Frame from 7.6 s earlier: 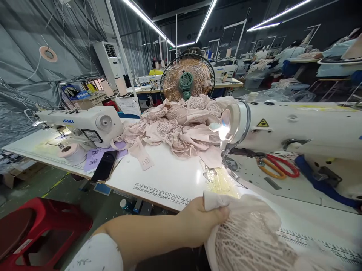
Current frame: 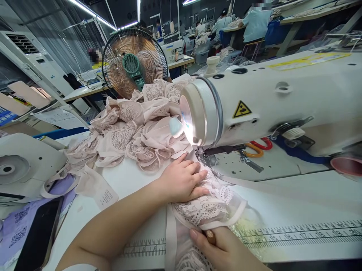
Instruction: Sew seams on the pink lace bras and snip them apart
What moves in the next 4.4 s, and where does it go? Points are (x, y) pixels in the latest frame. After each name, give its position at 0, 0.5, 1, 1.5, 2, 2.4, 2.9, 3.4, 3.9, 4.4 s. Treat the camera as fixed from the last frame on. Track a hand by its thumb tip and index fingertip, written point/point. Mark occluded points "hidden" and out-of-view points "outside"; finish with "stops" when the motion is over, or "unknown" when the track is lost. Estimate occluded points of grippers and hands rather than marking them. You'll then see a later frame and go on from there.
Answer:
pink lace bra: (198, 218) (196, 218) (195, 218) (192, 213) (186, 212) (184, 219) (183, 226) (179, 222) (174, 213) (172, 207)
wooden-handled awl: (210, 236) (207, 233) (204, 232) (200, 226) (196, 212) hidden hidden hidden hidden hidden
left hand: (210, 194)/(205, 172) (208, 192)/(202, 169) (206, 188)/(202, 168) (202, 182)/(199, 164) (197, 175)/(193, 163) (187, 186)/(188, 169) (206, 192)/(204, 184) (203, 196)/(206, 183) (198, 183)/(203, 178) (192, 179)/(197, 166)
right hand: (186, 227)/(197, 244) (185, 226)/(197, 239) (185, 225)/(198, 240) (181, 223)/(194, 234) (180, 208)/(196, 218) (187, 216)/(178, 200) (248, 200)/(221, 186) (251, 210)/(220, 198) (241, 200)/(212, 185) (236, 198)/(208, 181)

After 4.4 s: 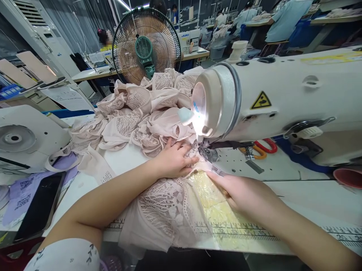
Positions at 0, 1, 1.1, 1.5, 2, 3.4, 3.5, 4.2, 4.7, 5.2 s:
pink lace bra: (169, 194) (168, 193) (168, 193) (167, 192) (166, 188) (195, 195) (195, 195) (193, 194) stops
left hand: (191, 171)/(198, 160) (193, 171)/(197, 165) (194, 170)/(197, 165) (192, 168)/(196, 162) (189, 159)/(194, 153) (182, 165)/(186, 150) (182, 164)/(185, 148) (185, 164)/(194, 158) (190, 168)/(194, 161) (193, 176)/(195, 162)
right hand: (232, 192)/(207, 174) (219, 187)/(201, 165) (219, 187)/(201, 165) (220, 188)/(202, 166) (220, 188)/(202, 166) (223, 196)/(204, 175) (224, 194)/(203, 173) (218, 189)/(204, 176) (217, 189)/(204, 172) (215, 190)/(203, 166)

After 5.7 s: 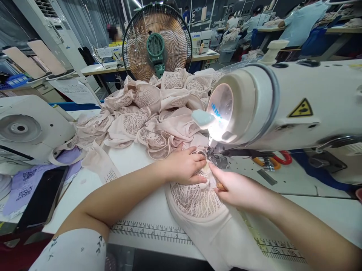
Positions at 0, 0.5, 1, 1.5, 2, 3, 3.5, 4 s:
pink lace bra: (197, 199) (199, 199) (200, 193) (202, 189) (195, 177) (196, 174) (190, 165) (190, 161)
wooden-handled awl: (221, 187) (231, 197) (236, 193) (334, 216) stops
left hand: (206, 181)/(206, 163) (209, 180)/(206, 161) (202, 171)/(203, 155) (194, 194)/(195, 155) (188, 159)/(193, 144) (186, 191)/(186, 147) (179, 165)/(180, 136) (180, 151)/(178, 143)
right hand: (220, 190)/(207, 163) (223, 190)/(212, 178) (226, 187)/(220, 186) (252, 215)/(223, 196) (246, 201)/(219, 183) (224, 192)/(212, 185) unknown

